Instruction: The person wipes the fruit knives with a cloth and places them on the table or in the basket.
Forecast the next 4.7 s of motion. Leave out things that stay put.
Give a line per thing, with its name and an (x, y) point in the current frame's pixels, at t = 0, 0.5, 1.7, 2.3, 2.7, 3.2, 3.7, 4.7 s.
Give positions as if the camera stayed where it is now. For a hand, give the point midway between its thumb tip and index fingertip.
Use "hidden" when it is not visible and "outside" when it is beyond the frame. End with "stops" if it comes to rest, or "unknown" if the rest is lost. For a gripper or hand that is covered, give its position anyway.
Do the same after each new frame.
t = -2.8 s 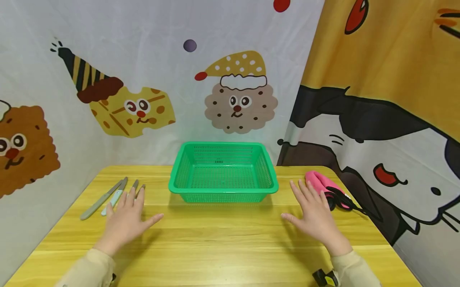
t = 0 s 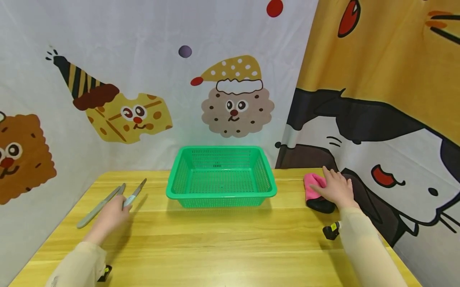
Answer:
fruit knife with light blue handle: (132, 198) (136, 190) (169, 188) (190, 181) (197, 177) (210, 173) (217, 173) (224, 178)
pink cloth with black trim: (319, 191) (318, 191) (314, 192) (314, 190) (315, 181) (294, 157) (247, 168) (242, 164)
left hand: (128, 207) (134, 200) (169, 196) (192, 189) (200, 184) (214, 177) (220, 179) (227, 184)
right hand: (319, 177) (317, 178) (313, 184) (316, 184) (318, 172) (297, 151) (249, 168) (243, 161)

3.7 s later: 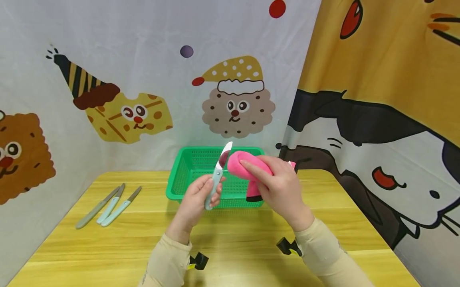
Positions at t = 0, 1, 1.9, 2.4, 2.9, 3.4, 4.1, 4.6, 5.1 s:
pink cloth with black trim: (252, 170) (247, 165) (257, 158) (238, 178) (238, 175) (245, 163) (261, 151) (253, 161) (239, 175)
right hand: (251, 170) (244, 162) (257, 157) (236, 178) (235, 174) (244, 161) (261, 149) (254, 159) (237, 175)

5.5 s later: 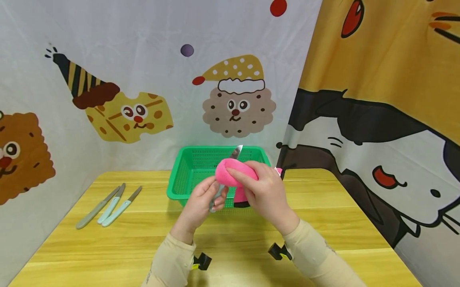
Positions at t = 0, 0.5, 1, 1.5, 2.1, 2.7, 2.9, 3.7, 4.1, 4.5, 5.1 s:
fruit knife with light blue handle: (224, 180) (226, 178) (228, 179) (225, 178) (220, 171) (222, 167) (226, 170) (232, 170) (230, 172) (228, 170) (225, 168)
pink cloth with black trim: (239, 177) (248, 166) (264, 158) (280, 164) (279, 175) (275, 178) (270, 181) (244, 183) (255, 172) (266, 167) (244, 182)
left hand: (224, 185) (229, 185) (230, 187) (228, 185) (221, 176) (218, 171) (221, 171) (226, 174) (227, 174) (223, 174) (222, 170)
right hand: (236, 176) (247, 164) (266, 156) (283, 162) (281, 174) (278, 177) (272, 180) (245, 180) (259, 168) (269, 164) (245, 180)

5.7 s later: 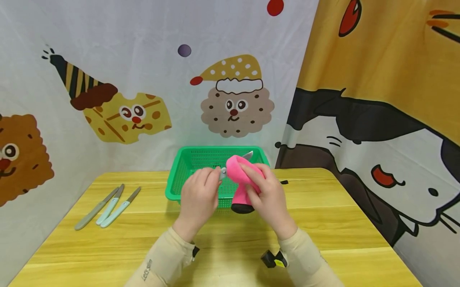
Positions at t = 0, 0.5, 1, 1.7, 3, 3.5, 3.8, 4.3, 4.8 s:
fruit knife with light blue handle: (224, 171) (224, 172) (213, 167) (220, 169) (225, 174) (219, 161) (218, 148) (214, 165) (214, 185)
pink cloth with black trim: (244, 179) (254, 171) (263, 169) (241, 184) (259, 174) (267, 179) (264, 186) (262, 191) (261, 191)
left hand: (222, 174) (221, 175) (210, 168) (219, 170) (223, 175) (217, 165) (215, 154) (212, 171) (212, 189)
right hand: (244, 175) (257, 167) (266, 164) (243, 181) (264, 168) (270, 173) (267, 178) (264, 183) (263, 184)

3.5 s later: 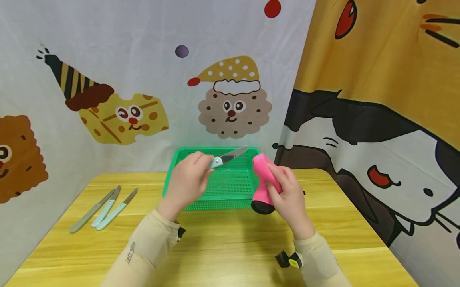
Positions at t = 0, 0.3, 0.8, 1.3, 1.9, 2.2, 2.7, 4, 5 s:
fruit knife with light blue handle: (217, 162) (216, 149) (213, 165) (211, 185) (212, 191) (211, 193) (202, 196) stops
pink cloth with black trim: (264, 180) (262, 187) (260, 192) (259, 192) (259, 192) (259, 191) (259, 192) (258, 195) (231, 211)
left hand: (214, 166) (213, 155) (209, 173) (210, 191) (211, 196) (211, 197) (212, 189) (152, 172) (126, 197)
right hand: (268, 174) (265, 179) (262, 184) (261, 185) (261, 184) (261, 185) (262, 185) (260, 188) (230, 206)

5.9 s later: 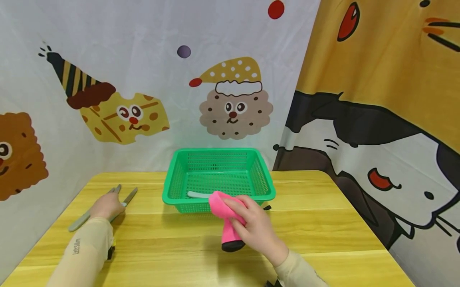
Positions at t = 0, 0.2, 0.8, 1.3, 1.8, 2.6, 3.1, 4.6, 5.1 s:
fruit knife with light blue handle: (123, 205) (123, 202) (138, 171) (170, 164) (194, 171) (213, 179) (214, 188) (216, 182) (218, 184)
pink cloth with black trim: (229, 216) (227, 215) (222, 206) (220, 191) (217, 189) (220, 192) (232, 183) (239, 185) (229, 191)
left hand: (120, 200) (120, 196) (138, 174) (171, 168) (195, 176) (212, 187) (213, 192) (217, 183) (217, 187)
right hand: (228, 210) (226, 210) (221, 202) (220, 188) (218, 187) (221, 190) (234, 180) (243, 184) (229, 189)

